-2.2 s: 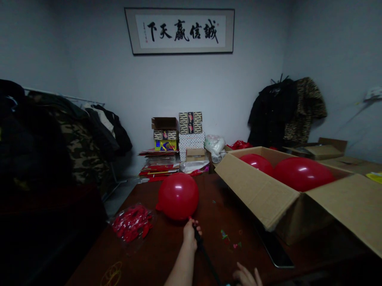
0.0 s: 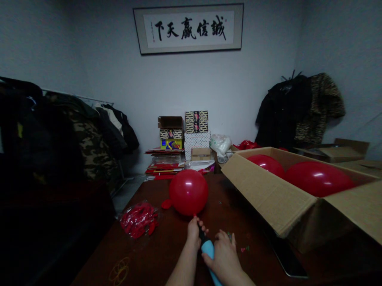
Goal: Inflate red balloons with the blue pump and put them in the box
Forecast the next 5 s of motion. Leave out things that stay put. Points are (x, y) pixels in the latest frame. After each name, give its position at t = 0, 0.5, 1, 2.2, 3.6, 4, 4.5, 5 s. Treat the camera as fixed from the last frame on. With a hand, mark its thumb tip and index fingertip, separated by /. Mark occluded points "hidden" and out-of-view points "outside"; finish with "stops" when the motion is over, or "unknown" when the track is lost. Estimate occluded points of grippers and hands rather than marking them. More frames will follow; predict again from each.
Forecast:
red balloon: (189, 193) (188, 191) (187, 193) (193, 193) (190, 191) (196, 192) (197, 190) (194, 192)
blue hand pump with black nozzle: (208, 251) (228, 278) (215, 255) (227, 273) (231, 273) (215, 249) (224, 268) (226, 269)
right hand: (207, 253)/(212, 243) (231, 284)/(234, 283) (214, 256)/(218, 245) (233, 276)/(231, 271) (237, 277)/(236, 275) (213, 249)/(217, 241) (227, 272)/(229, 271) (228, 272)/(229, 268)

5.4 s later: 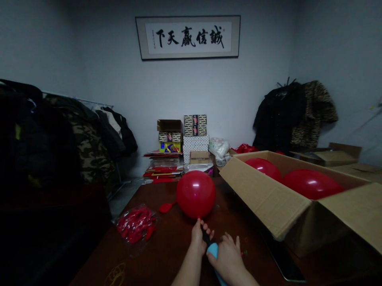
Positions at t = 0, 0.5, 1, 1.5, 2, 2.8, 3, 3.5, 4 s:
blue hand pump with black nozzle: (213, 252) (227, 273) (226, 274) (212, 254) (230, 280) (216, 251) (217, 254) (234, 280) (223, 262)
right hand: (211, 251)/(217, 244) (228, 278)/(231, 276) (228, 278)/(230, 271) (210, 253)/(216, 247) unknown

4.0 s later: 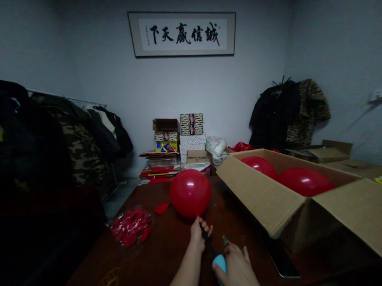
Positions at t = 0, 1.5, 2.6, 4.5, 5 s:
blue hand pump with black nozzle: (219, 262) (217, 260) (226, 280) (205, 256) outside
left hand: (199, 215)/(201, 222) (199, 217)/(202, 224) (198, 216)/(200, 222) (192, 219)/(195, 226) (195, 217)/(197, 223)
right hand: (218, 264)/(222, 254) (216, 259)/(220, 250) (226, 284)/(230, 276) (203, 254)/(208, 246) unknown

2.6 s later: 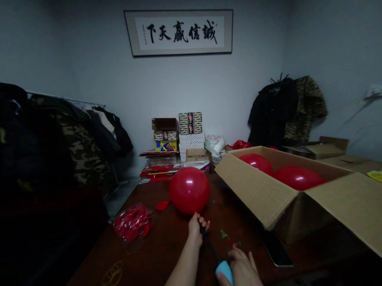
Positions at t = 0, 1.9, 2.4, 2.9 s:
blue hand pump with black nozzle: (223, 269) (203, 248) (222, 278) (217, 271)
right hand: (222, 272)/(226, 266) (201, 246)/(206, 239) unknown

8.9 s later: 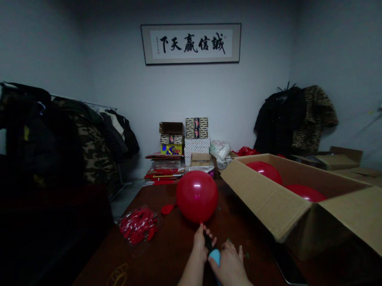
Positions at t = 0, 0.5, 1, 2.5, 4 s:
blue hand pump with black nozzle: (214, 257) (224, 276) (224, 276) (220, 266) (225, 265)

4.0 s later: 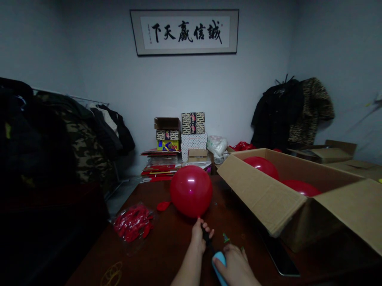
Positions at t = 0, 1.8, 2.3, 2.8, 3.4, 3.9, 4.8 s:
blue hand pump with black nozzle: (219, 261) (208, 254) (219, 269) (217, 267) (214, 260) (222, 269) (213, 259)
right hand: (217, 256)/(221, 254) (207, 251)/(212, 250) unknown

